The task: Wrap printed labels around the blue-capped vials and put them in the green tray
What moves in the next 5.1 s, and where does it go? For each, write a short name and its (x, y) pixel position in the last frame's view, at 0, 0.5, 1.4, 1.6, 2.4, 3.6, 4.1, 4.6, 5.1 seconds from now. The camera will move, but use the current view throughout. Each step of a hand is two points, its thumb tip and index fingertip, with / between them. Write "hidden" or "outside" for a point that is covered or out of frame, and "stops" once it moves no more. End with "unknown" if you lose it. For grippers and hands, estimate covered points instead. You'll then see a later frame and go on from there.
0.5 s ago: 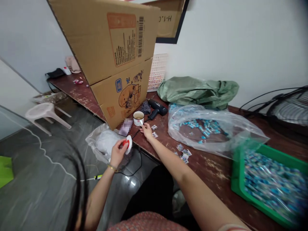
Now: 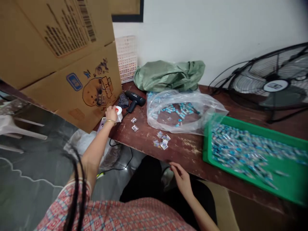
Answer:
blue-capped vial: hidden hidden hidden hidden hidden hidden (194, 165) (197, 180) (206, 183)
printed label sleeve: hidden hidden hidden hidden (192, 159) (165, 160) (180, 165) (189, 181) (188, 182)
left hand: (116, 111)/(116, 107) (139, 130)/(136, 122) (161, 136)/(161, 137) (160, 139)/(158, 137) (167, 151)/(167, 147) (169, 164)/(163, 162) (183, 169)/(176, 167) (193, 190)/(185, 183) (192, 186)/(186, 182)
right hand: (171, 166)/(169, 164) (174, 171)/(169, 170) (186, 209)/(180, 207) (189, 207)/(183, 204) (195, 158)/(193, 162) (179, 126)/(176, 125) (199, 168)/(195, 164) (197, 182)/(198, 176) (211, 186)/(211, 182)

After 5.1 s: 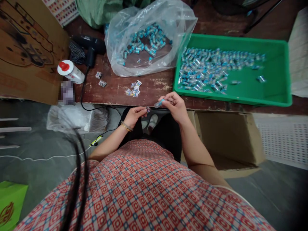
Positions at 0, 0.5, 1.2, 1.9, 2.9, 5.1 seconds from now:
blue-capped vial: (159, 103) (158, 107) (155, 110) (152, 112) (154, 110) hidden
printed label sleeve: (148, 110) (149, 109) (153, 113) (152, 115) (153, 114) hidden
left hand: (149, 110)/(148, 111) (150, 111)/(146, 111) (153, 113)/(153, 111) (153, 112)/(154, 111) (156, 114)/(155, 108) (121, 107)/(116, 112)
right hand: (161, 102)/(164, 101) (158, 104)/(159, 104) (154, 109)/(157, 110) (150, 115)/(151, 114) (156, 113)/(156, 108) (137, 62)/(136, 63)

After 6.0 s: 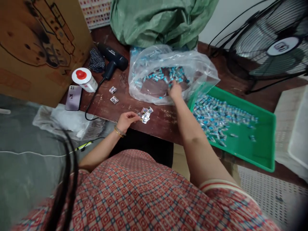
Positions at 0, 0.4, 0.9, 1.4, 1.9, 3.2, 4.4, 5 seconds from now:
blue-capped vial: hidden (171, 123) (178, 139) (165, 141) (164, 144) hidden hidden hidden
blue-capped vial: hidden hidden hidden hidden hidden hidden (141, 92) (154, 115)
printed label sleeve: (141, 116) (157, 130) (162, 140) (162, 144) (163, 146) hidden hidden hidden
printed label sleeve: hidden hidden hidden hidden hidden (144, 114) (139, 117) (145, 123)
left hand: (142, 119)/(138, 119) (158, 131)/(152, 130) (164, 145)/(158, 140) (165, 146)/(162, 142) (165, 148)/(164, 143) (145, 117)/(140, 113) (140, 119)/(135, 120) (145, 124)/(142, 124)
right hand: (171, 89)/(169, 84) (172, 124)/(173, 118) (180, 141)/(179, 134) (166, 142)/(166, 140) (161, 145)/(162, 144) (145, 115)/(144, 116) (142, 96)/(140, 91) (155, 117)/(153, 112)

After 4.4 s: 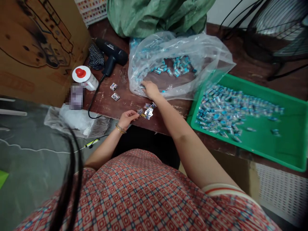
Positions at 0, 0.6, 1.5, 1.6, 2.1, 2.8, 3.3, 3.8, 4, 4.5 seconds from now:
blue-capped vial: (143, 86) (155, 109) (151, 126) (151, 127) (153, 128) (203, 112) hidden hidden hidden hidden
blue-capped vial: hidden hidden hidden hidden hidden hidden hidden (141, 80) (156, 79) (154, 112)
printed label sleeve: (141, 112) (146, 118) (150, 130) (150, 129) (152, 130) hidden hidden hidden hidden hidden
printed label sleeve: hidden hidden hidden hidden (144, 114) (142, 111) (143, 113) (137, 109) (137, 110) (152, 117)
left hand: (141, 115)/(136, 116) (146, 119)/(143, 119) (151, 127)/(151, 127) (151, 127)/(152, 128) (155, 127)/(154, 127) (139, 111)/(139, 111) (144, 113)/(141, 114) (138, 111)/(135, 112) (139, 112)/(136, 113) (152, 120)/(149, 120)
right hand: (144, 90)/(142, 85) (156, 111)/(155, 106) (152, 124)/(152, 124) (151, 126)/(151, 127) (151, 129)/(152, 128) (191, 113)/(198, 105) (143, 109)/(143, 111) (142, 83)/(141, 77) (149, 82)/(150, 78) (154, 113)/(156, 112)

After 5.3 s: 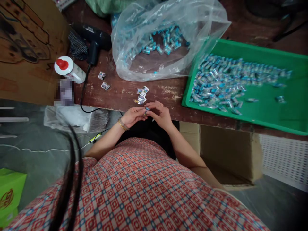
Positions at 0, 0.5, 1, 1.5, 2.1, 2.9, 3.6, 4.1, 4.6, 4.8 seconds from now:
blue-capped vial: (147, 110) (216, 86) hidden hidden hidden hidden hidden hidden hidden hidden
blue-capped vial: hidden hidden hidden hidden (161, 52) (155, 99) (160, 98) (155, 102) (158, 102) (160, 101)
printed label sleeve: hidden hidden hidden (141, 103) (140, 95) (146, 99) (149, 106) (151, 107) (151, 111) (151, 111)
left hand: (146, 110)/(148, 112) (138, 105)/(138, 102) (134, 107)/(135, 105) (137, 105)/(138, 103) (141, 99)/(141, 96) (148, 99)/(145, 98) (150, 108)/(146, 108) (152, 111)/(148, 112) stops
right hand: (146, 112)/(147, 110) (204, 87)/(209, 84) (141, 105)/(140, 105) (145, 101)/(144, 102) (159, 57)/(158, 56) (147, 97)/(149, 101) (159, 96)/(161, 94) (153, 102)/(158, 102) (156, 101)/(161, 102) (161, 98)/(164, 100)

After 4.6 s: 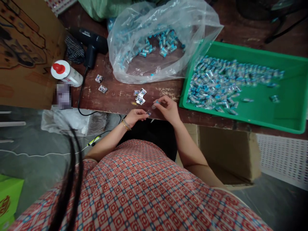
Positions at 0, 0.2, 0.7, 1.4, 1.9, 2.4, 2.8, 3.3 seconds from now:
blue-capped vial: (155, 105) (158, 103) (151, 108) (152, 113) (152, 111) hidden hidden hidden
left hand: (150, 116)/(147, 116) (150, 116)/(146, 115) (150, 114)/(150, 112) (152, 116)/(154, 114) (152, 113)/(153, 113) (139, 101)/(138, 100) (137, 99)/(137, 100) (137, 95)/(136, 98)
right hand: (153, 104)/(158, 104) (158, 101)/(162, 102) (150, 107)/(153, 107) (150, 114)/(151, 114) (151, 114)/(153, 110) (195, 89)/(206, 78) (144, 98)/(142, 93) (137, 94)/(139, 96)

